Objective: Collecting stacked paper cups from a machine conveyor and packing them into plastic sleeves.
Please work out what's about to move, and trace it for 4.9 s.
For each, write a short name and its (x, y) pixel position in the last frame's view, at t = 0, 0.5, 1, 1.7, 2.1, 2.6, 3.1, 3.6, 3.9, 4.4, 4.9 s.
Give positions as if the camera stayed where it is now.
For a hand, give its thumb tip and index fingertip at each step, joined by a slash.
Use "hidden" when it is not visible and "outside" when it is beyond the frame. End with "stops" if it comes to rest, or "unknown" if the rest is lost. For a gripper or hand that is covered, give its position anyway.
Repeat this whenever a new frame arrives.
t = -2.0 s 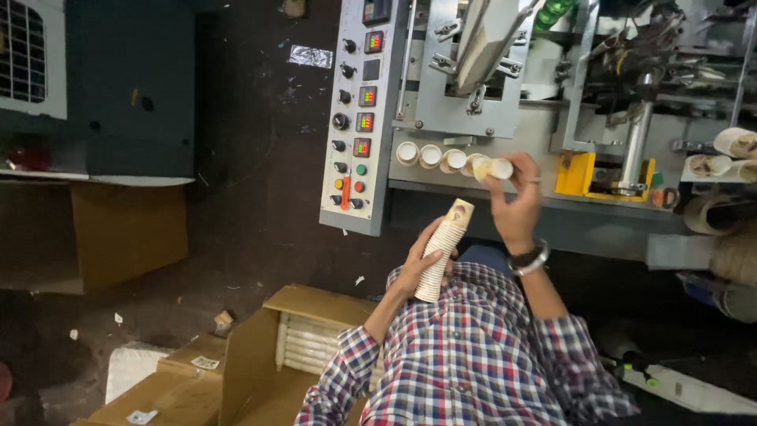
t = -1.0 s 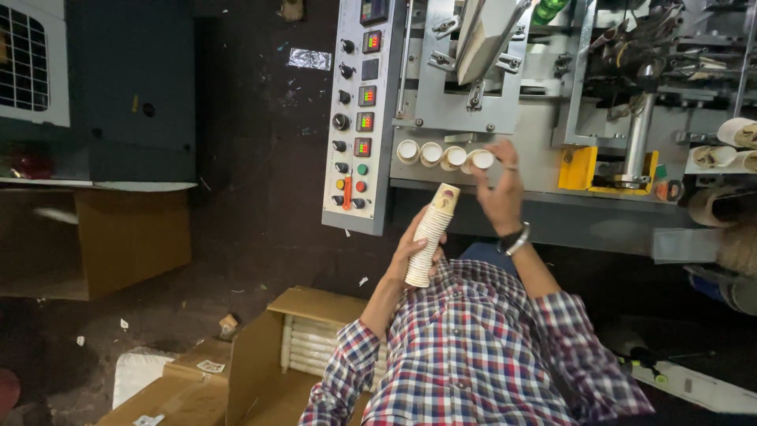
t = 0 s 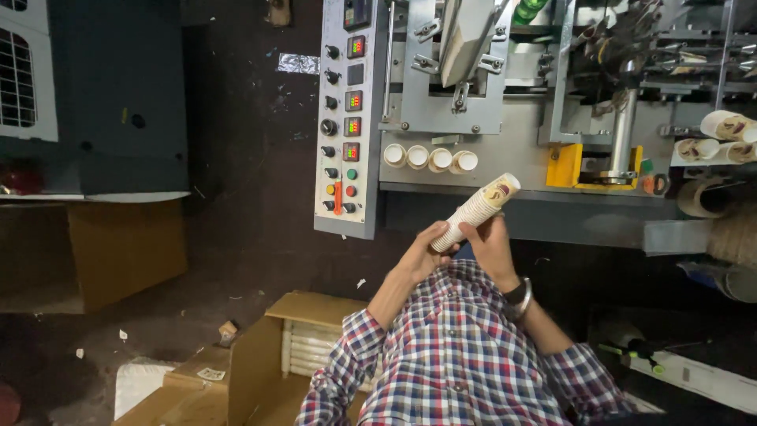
stack of paper cups: (474, 214) (489, 166) (505, 145) stops
stack of paper cups: (726, 125) (726, 125) (726, 125) (726, 125) (712, 110) (739, 148) (742, 153) (625, 206) (545, 213) (481, 178) (477, 169)
short stack of paper cups: hidden (423, 231) (464, 229) outside hidden hidden hidden hidden hidden (428, 244) (456, 231)
left hand: (442, 225)/(452, 226) (412, 226)/(421, 223) (445, 218)/(464, 216) (462, 210)/(470, 207) (478, 213)/(484, 209) (478, 212)/(482, 208) (503, 210)/(505, 206) (555, 209)/(574, 200) (504, 222)/(522, 224) (415, 237)/(429, 239) (442, 228)/(454, 222)
right hand: (464, 226)/(473, 210) (473, 174)/(496, 152) (462, 231)/(477, 204) outside (687, 105)/(729, 96) (712, 139)/(747, 134) (708, 148)/(733, 148) (605, 224)/(616, 195) (540, 228)/(543, 205) (468, 186)/(487, 164) (483, 212)/(495, 186)

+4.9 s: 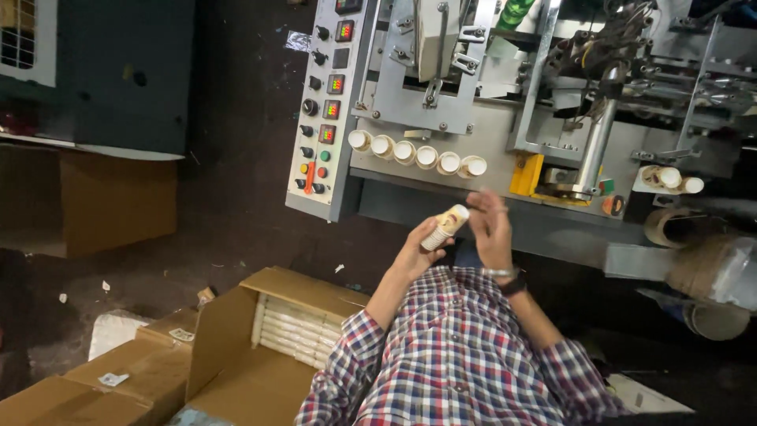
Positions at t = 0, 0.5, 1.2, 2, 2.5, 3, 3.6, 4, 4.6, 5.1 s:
stack of paper cups: (473, 167) (486, 159) (506, 163) stops
short stack of paper cups: (445, 227) (435, 220) (644, 223) (741, 191) stops
bundle of clear plastic sleeves: (639, 263) (639, 263) (639, 263) (639, 263) (626, 268) (638, 273) (647, 264) (662, 254) (578, 244) (553, 261)
left hand: (432, 222)/(444, 218) (423, 213)/(439, 214) (528, 224)/(535, 224) (502, 278)/(501, 265) (472, 301)/(471, 293) (464, 270)/(468, 259) (506, 250)/(508, 237) (584, 280)/(593, 236) (535, 251)/(539, 256) (526, 265)/(524, 259)
right hand: (474, 210)/(488, 186) (475, 165)/(505, 137) (611, 225)/(632, 213) (640, 206)/(676, 198) (601, 259)/(598, 248) (626, 266)/(622, 258) (638, 258)/(633, 254) (651, 253)/(651, 251) (591, 248)/(587, 243) (559, 250)/(563, 240)

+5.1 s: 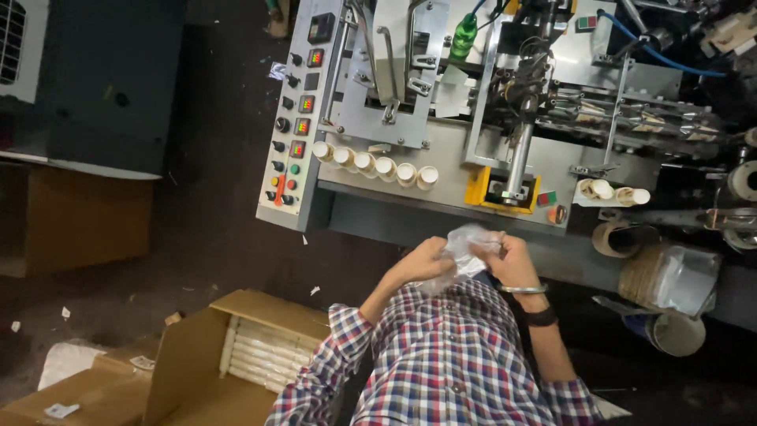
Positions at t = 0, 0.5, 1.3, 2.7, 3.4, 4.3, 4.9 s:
stack of paper cups: (427, 178) (427, 178) (427, 178) (427, 178) (388, 300) (233, 396) hidden
bundle of clear plastic sleeves: (461, 252) (429, 260) (399, 237) (382, 213) (397, 226) (270, 355) (375, 237)
clear plastic sleeve: hidden hidden (485, 246) (441, 240) (392, 297) (239, 394) hidden
left hand: (451, 264)/(451, 261) (440, 279)/(445, 256) (430, 254)/(426, 242) (422, 211)/(423, 210) (416, 246)/(419, 244) (283, 364)/(272, 356) (402, 245)/(409, 253)
right hand: (477, 247)/(481, 239) (450, 248)/(453, 243) (503, 224)/(497, 231) (437, 184)/(438, 181) (419, 255)/(411, 247) (391, 267)/(385, 272) (423, 246)/(430, 254)

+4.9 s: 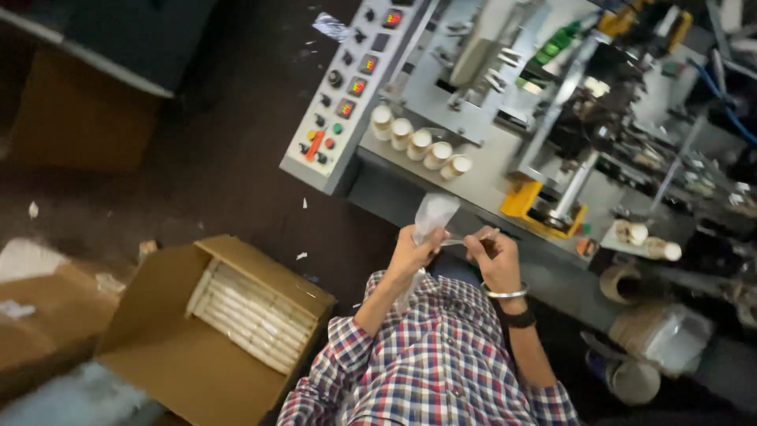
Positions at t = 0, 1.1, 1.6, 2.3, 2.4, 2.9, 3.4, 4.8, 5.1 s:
stack of paper cups: (457, 167) (457, 167) (457, 167) (457, 167) (457, 167) (459, 190) (396, 262) hidden hidden
bundle of clear plastic sleeves: (432, 221) (403, 199) (429, 213) (412, 202) (420, 185) (422, 185) (413, 204) (427, 212) (436, 220)
clear plastic sleeve: (464, 240) (470, 243) (472, 231) (429, 248) (460, 217) (469, 191) (398, 259) hidden hidden
clear plastic sleeve: hidden hidden hidden hidden hidden hidden hidden (458, 232) (480, 232)
left hand: (444, 235)/(446, 243) (420, 207)/(415, 199) (449, 232)/(450, 237) (445, 236)/(447, 229) (447, 198)/(444, 194) (438, 188)/(436, 192) (418, 224)/(419, 225) (445, 229)/(443, 232) (436, 238)/(441, 236)
right hand: (467, 241)/(471, 250) (551, 257)/(531, 262) (475, 241)/(471, 239) (466, 229)/(460, 223) (479, 186)/(477, 176) (462, 186)/(468, 168) (426, 224)/(418, 235) (475, 227)/(470, 233) (519, 220)/(516, 221)

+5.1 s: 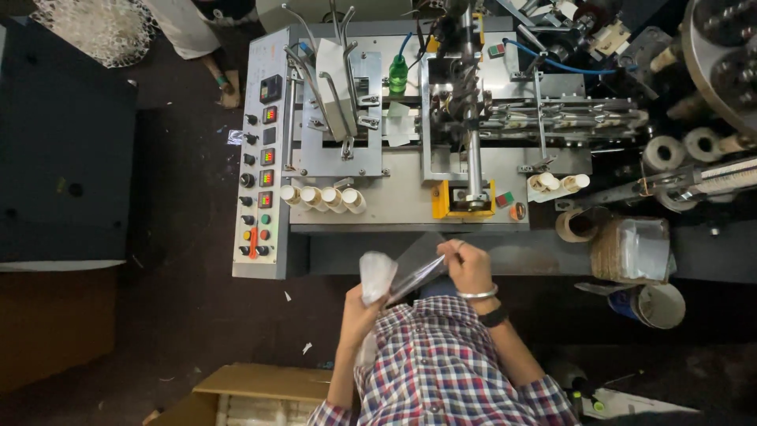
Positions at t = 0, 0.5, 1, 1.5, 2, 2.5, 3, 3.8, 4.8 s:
stack of paper cups: (354, 200) (354, 200) (354, 200) (354, 200) (354, 200) (354, 200) (351, 208) (362, 361) hidden
bundle of clear plastic sleeves: (376, 278) (321, 281) (336, 276) (348, 271) (361, 274) (384, 290) (312, 228) (344, 274) (349, 321)
clear plastic sleeve: (418, 271) (400, 278) (406, 312) (392, 284) (379, 323) (396, 356) (363, 216) (360, 355) hidden
left hand: (384, 294)/(387, 290) (350, 276)/(352, 276) (367, 269)/(364, 267) (376, 279)/(384, 280) (388, 282)/(387, 285) (393, 309)/(397, 306) (346, 226)/(343, 223) (363, 291)/(364, 290) (360, 340)/(353, 328)
right hand: (442, 246)/(441, 247) (448, 266)/(441, 270) (488, 278)/(459, 287) (411, 270)/(413, 272) (398, 301)/(397, 303) (394, 308)/(397, 313) (347, 206)/(350, 199) (366, 311)/(363, 322) (353, 321)/(341, 308)

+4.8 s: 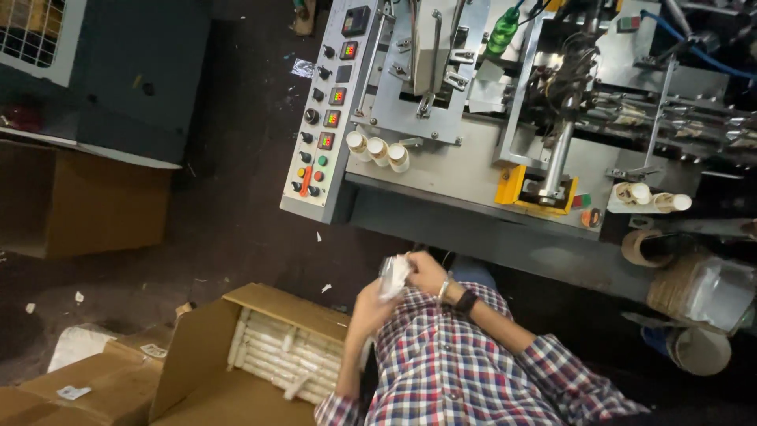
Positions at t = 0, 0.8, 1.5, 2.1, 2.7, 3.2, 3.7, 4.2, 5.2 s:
stack of paper cups: (399, 156) (399, 156) (399, 156) (399, 156) (399, 156) (399, 156) (399, 156) (399, 156) (414, 200)
bundle of clear plastic sleeves: (394, 277) (438, 255) (438, 264) (380, 241) (390, 232) (400, 234) (422, 236) (455, 273) (382, 203)
clear plastic sleeve: hidden hidden (474, 253) (458, 252) (472, 246) (451, 310) (424, 297) (412, 326) (420, 226)
left hand: (400, 298)/(395, 284) (451, 276)/(448, 263) (433, 275)/(446, 261) (403, 241)/(405, 239) (412, 241)/(415, 242) (423, 239)/(424, 239) (436, 257)/(442, 260) (435, 286)/(437, 280) (399, 204)/(402, 203)
right hand: (398, 277)/(389, 262) (451, 261)/(455, 261) (490, 235)/(482, 230) (517, 233)/(515, 232) (543, 237)/(540, 235) (512, 241)/(492, 234) (464, 249)/(454, 252) (446, 292)/(440, 288) (414, 187)/(415, 182)

